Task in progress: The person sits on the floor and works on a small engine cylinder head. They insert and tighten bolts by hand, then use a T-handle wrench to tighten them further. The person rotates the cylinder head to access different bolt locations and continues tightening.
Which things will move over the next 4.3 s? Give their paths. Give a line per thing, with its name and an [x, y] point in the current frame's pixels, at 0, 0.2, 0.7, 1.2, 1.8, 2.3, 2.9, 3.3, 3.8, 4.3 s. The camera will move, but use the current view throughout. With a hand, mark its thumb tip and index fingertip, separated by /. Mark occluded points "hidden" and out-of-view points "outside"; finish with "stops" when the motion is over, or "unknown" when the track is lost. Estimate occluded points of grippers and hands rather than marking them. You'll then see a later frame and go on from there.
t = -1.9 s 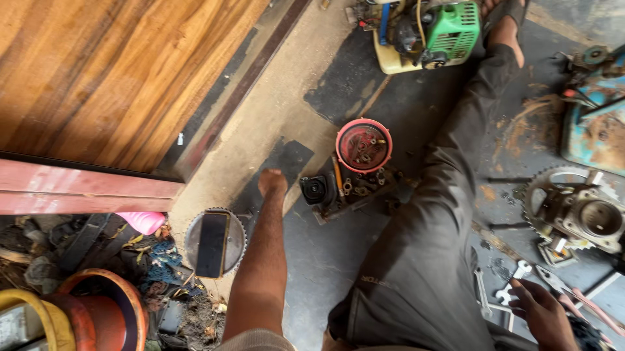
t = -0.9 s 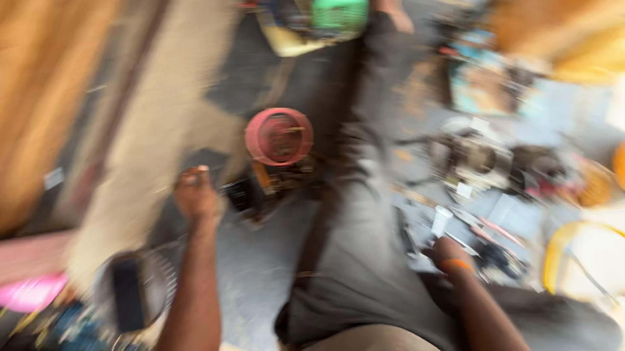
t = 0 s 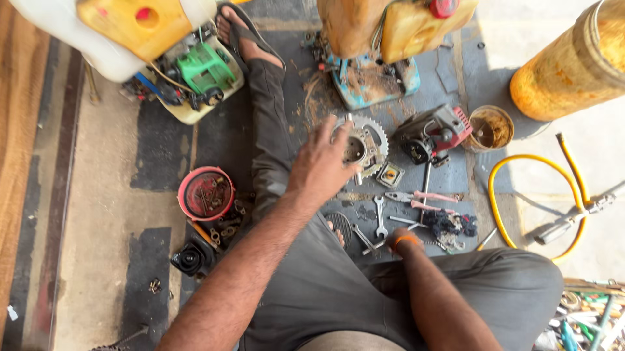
T-handle socket wrench: [377, 245] [377, 245] [379, 238] [417, 222] [434, 222] [407, 250] [426, 245] [413, 250] [421, 237] [430, 244]
left hand: [358, 169]/[347, 122] [354, 180]/[363, 120] [367, 176]/[357, 135] [347, 170]/[363, 136] [356, 176]/[363, 130] [351, 172]/[360, 128] stops
right hand: [386, 241]/[391, 243] [386, 246]/[391, 240] [386, 236]/[388, 237] [410, 191]/[415, 195] [434, 194]/[415, 199] [401, 225]/[385, 225] [424, 229]/[408, 225] [418, 227]/[404, 227] [421, 229]/[407, 226] [430, 232]/[417, 222]

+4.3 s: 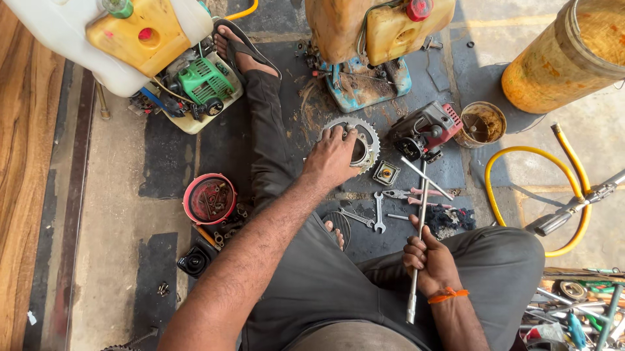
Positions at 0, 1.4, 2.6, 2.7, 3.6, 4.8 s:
metal engine cylinder head: [355, 150] [351, 148] [357, 153] [356, 152] [350, 148] [338, 153]
T-handle socket wrench: [419, 234] [434, 231] [412, 235] [407, 239] [444, 221] [426, 227]
left hand: [355, 172]/[350, 128] [349, 167]/[344, 125] [358, 176]/[372, 124] [347, 166]/[371, 127] [343, 157]/[350, 123] [332, 155]/[320, 124]
right hand: [428, 227]/[414, 218] [437, 219]/[424, 214] [417, 229]/[403, 218] [415, 234]/[400, 225] [445, 217]/[434, 211] [431, 227]/[419, 223]

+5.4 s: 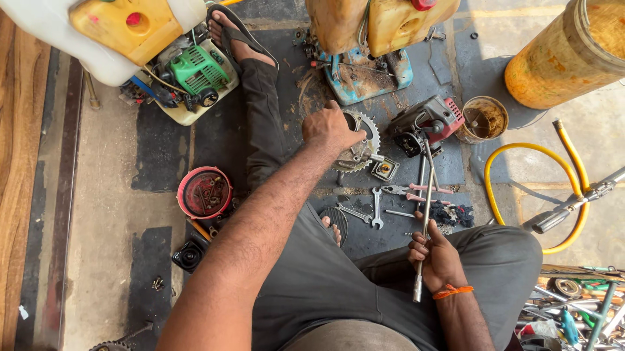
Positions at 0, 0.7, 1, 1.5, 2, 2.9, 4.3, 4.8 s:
T-handle socket wrench: [426, 224] [410, 219] [405, 219] [444, 211] [428, 210] [418, 228] [451, 220] [433, 220]
left hand: [367, 138]/[330, 104] [336, 153]/[341, 109] [334, 155]/[337, 112] [337, 153]/[336, 109] [340, 155]/[337, 113] [338, 167]/[347, 126] [353, 171]/[342, 127] [362, 149]/[338, 118]
right hand: [434, 223]/[420, 216] [416, 226]/[400, 222] [412, 230]/[397, 224] [445, 218]/[431, 211] [430, 218]/[415, 211] [424, 235]/[407, 226] [447, 226]/[431, 217] [436, 227]/[422, 219]

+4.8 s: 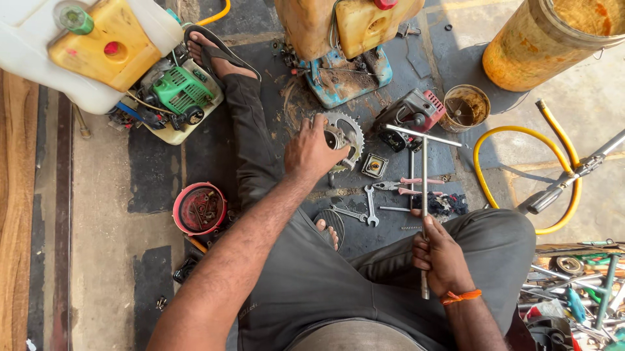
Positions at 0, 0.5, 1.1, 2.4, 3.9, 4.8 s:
metal engine cylinder head: [335, 144] [342, 144] [340, 141] [327, 158] [360, 218] [340, 184]
T-handle socket wrench: [425, 212] [415, 227] [403, 225] [533, 227] [411, 197] [444, 175]
left hand: [347, 149]/[321, 121] [336, 165]/[340, 120] [332, 162]/[330, 121] [315, 133]/[309, 139] [353, 244]/[319, 205] [352, 203]/[321, 158]
right hand: [428, 219]/[414, 212] [421, 233]/[405, 224] [408, 238]/[393, 229] [537, 244]/[518, 232] [386, 226]/[403, 222] [433, 207]/[426, 206]

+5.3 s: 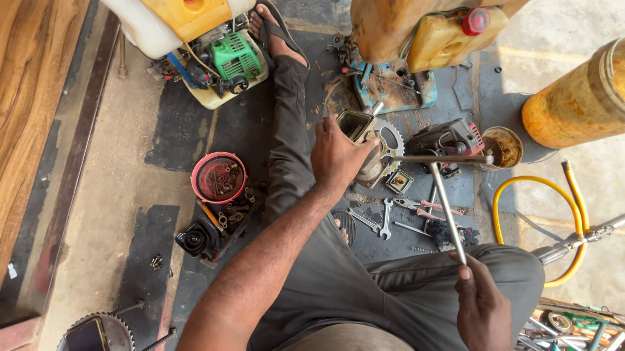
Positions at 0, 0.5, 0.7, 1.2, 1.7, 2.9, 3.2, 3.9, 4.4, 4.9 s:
metal engine cylinder head: [363, 144] [370, 136] [373, 140] [371, 136] [368, 142] [368, 141] [376, 139] [373, 147] [384, 200] [392, 222]
T-handle socket wrench: [452, 226] [477, 230] [466, 224] [516, 242] [566, 208] [468, 224] [440, 226] [455, 217] [436, 202] [431, 222]
left hand: [377, 141]/[336, 118] [384, 130]/[344, 112] [387, 135]/[344, 119] [387, 132]/[347, 112] [381, 136]/[340, 121] [382, 139]/[343, 121] [386, 139]/[350, 108] [384, 142]/[350, 121] [374, 174]/[367, 186] [378, 280]/[380, 182]
right hand: [461, 269]/[456, 256] [477, 263]/[474, 248] [469, 268]/[465, 255] [461, 271]/[458, 258] [550, 281]/[538, 263] [481, 272]/[480, 257] [453, 262]/[458, 247] [450, 258]/[448, 266] [395, 224]/[411, 192] [425, 218]/[405, 212]

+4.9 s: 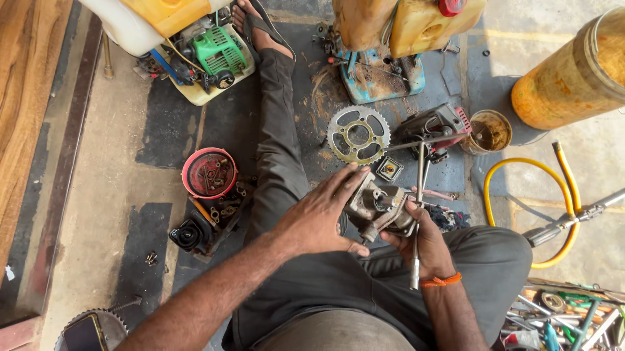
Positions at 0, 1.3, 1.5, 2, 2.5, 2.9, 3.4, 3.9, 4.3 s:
metal engine cylinder head: [378, 208] [355, 145] [358, 147] [359, 146] [358, 142] stops
T-handle socket wrench: [418, 207] [446, 214] [423, 207] [431, 214] [528, 229] [444, 216] [442, 210] [562, 246] [443, 206]
left hand: [365, 264]/[363, 168] [364, 166]/[342, 122] [369, 163]/[342, 118] [369, 163]/[342, 121] [367, 154]/[342, 117] [367, 154]/[343, 118] [368, 160]/[344, 117] [372, 152]/[348, 114] [369, 153]/[345, 114]
right hand: [412, 202]/[393, 198] [458, 253]/[452, 249] [440, 242]/[433, 242] [441, 251]/[439, 248] [513, 264]/[493, 260] [454, 250]/[444, 253] [449, 250]/[449, 249] [508, 264]/[502, 252] [453, 243]/[453, 239]

